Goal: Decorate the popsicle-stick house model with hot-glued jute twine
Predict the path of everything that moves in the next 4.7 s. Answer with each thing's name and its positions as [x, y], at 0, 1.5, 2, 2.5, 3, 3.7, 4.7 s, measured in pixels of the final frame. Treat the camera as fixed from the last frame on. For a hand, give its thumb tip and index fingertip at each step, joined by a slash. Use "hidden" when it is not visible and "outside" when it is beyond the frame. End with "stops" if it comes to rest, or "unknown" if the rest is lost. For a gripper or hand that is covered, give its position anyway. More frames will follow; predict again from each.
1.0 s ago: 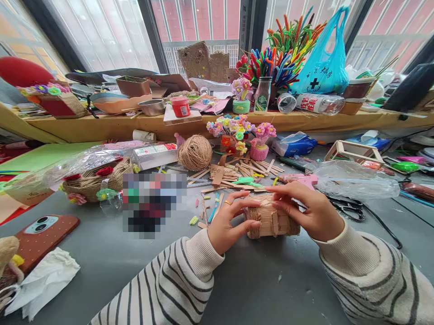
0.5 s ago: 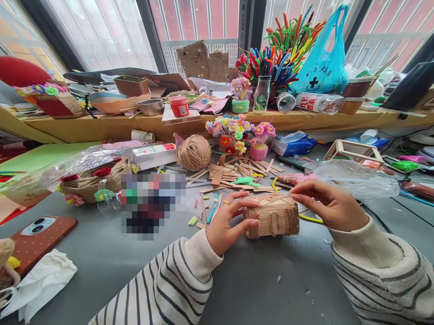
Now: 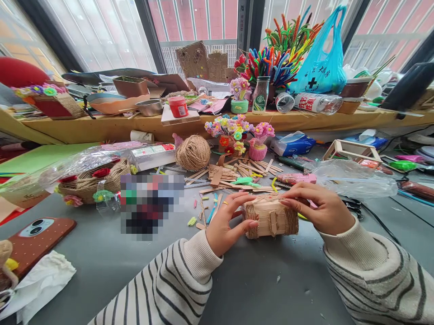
twine-wrapped popsicle-stick house model: [271, 218] [271, 218] [272, 219] [272, 219] [272, 219] [272, 219] [264, 201]
left hand: [257, 223]/[256, 200] [256, 223]/[259, 206] [258, 224]/[260, 208] [259, 226]/[261, 206] [258, 226]/[261, 204] [261, 226]/[252, 197] [255, 224]/[252, 196]
right hand: [284, 199]/[279, 200] [289, 197]/[285, 193] [287, 202]/[285, 202] [281, 202]/[287, 206] [281, 202]/[288, 206] [282, 202]/[288, 206] [289, 197]/[292, 201]

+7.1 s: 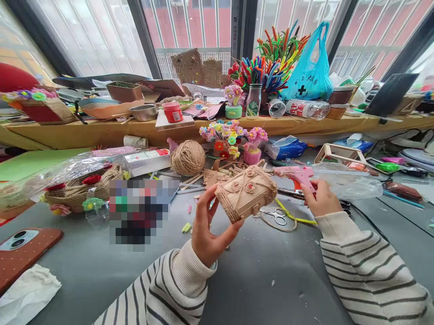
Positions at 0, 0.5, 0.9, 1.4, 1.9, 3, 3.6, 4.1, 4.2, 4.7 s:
pink hot glue gun: [300, 176] [325, 173] [311, 197] [309, 198] [308, 198] [309, 197] [311, 196] [313, 195] stops
left hand: [239, 222]/[218, 188] [242, 225]/[224, 195] [242, 224]/[223, 194] [243, 225]/[224, 195] [243, 224]/[223, 193] [242, 224]/[221, 193] stops
right hand: [302, 185]/[306, 183] [307, 185]/[326, 195] [298, 203]/[318, 215] [297, 205]/[315, 215] [298, 207]/[315, 215] [297, 207]/[314, 216] [300, 205]/[317, 216] [303, 203]/[318, 214] [303, 203]/[315, 211] [304, 202]/[316, 208]

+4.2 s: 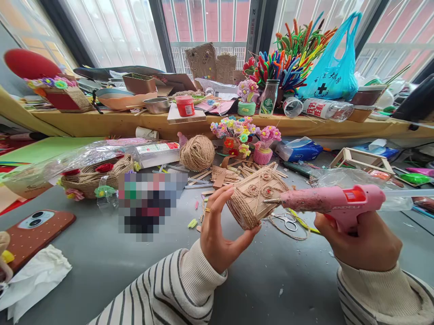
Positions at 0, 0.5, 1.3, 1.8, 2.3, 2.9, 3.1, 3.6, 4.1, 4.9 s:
pink hot glue gun: [338, 203] [340, 202] [343, 199] [344, 199] [346, 197] [347, 197] [347, 197] [348, 196] [347, 196] [342, 197]
right hand: [324, 210]/[337, 221] [324, 209]/[338, 218] [327, 207]/[347, 223] [328, 208]/[348, 222] [329, 206]/[349, 221] [331, 205]/[348, 218] [330, 205]/[348, 217] [332, 204]/[350, 218] [330, 204]/[347, 216] [329, 205]/[342, 197]

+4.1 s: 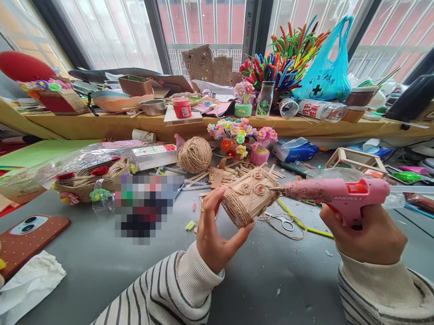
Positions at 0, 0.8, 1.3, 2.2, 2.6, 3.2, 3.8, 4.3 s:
twine-wrapped popsicle-stick house model: [251, 196] [249, 198] [247, 198] [229, 186] [229, 186] [233, 188] [251, 201] [262, 210]
pink hot glue gun: [342, 195] [337, 196] [329, 200] [307, 195] [302, 196] [295, 194] stops
cut strand of jute twine: [290, 237] [290, 237] [290, 237] [290, 237] [290, 237] [290, 237] [286, 235] [318, 194]
right hand: [326, 203]/[342, 214] [324, 204]/[337, 196] [324, 204]/[335, 198] [302, 201]/[311, 209] [298, 203]/[307, 204] [285, 212]/[284, 205] [288, 207]/[286, 209] [341, 183]/[341, 181]

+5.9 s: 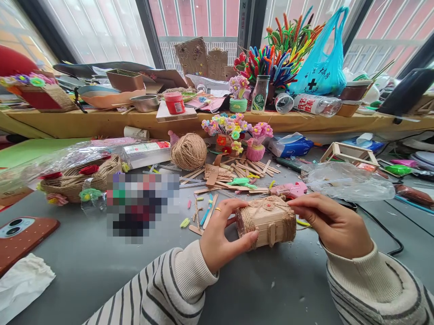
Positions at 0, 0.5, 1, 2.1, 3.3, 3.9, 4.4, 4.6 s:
cut strand of jute twine: [281, 206] [269, 207] [266, 209] [264, 209] [264, 209] [268, 209] stops
left hand: [255, 234]/[249, 208] [254, 233]/[255, 208] [253, 233]/[256, 209] [252, 234]/[256, 214] stops
right hand: [295, 208]/[288, 206] [278, 206]/[273, 207] [277, 207]/[270, 208] [276, 207]/[270, 208] [275, 207]/[269, 208] [280, 206]/[274, 204] [285, 206]/[282, 202] [284, 208]/[284, 202]

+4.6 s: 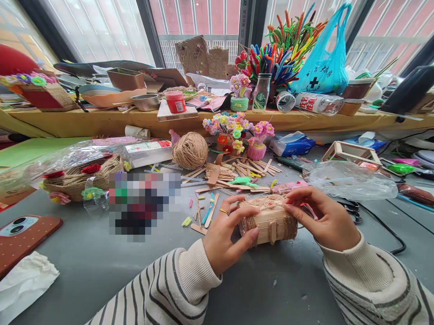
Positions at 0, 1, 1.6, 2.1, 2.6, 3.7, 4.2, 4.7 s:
right hand: [286, 207]/[286, 200] [291, 207]/[276, 206] [294, 205]/[278, 205] [296, 208]/[278, 208] [297, 208]/[278, 209] [295, 206]/[281, 207] stops

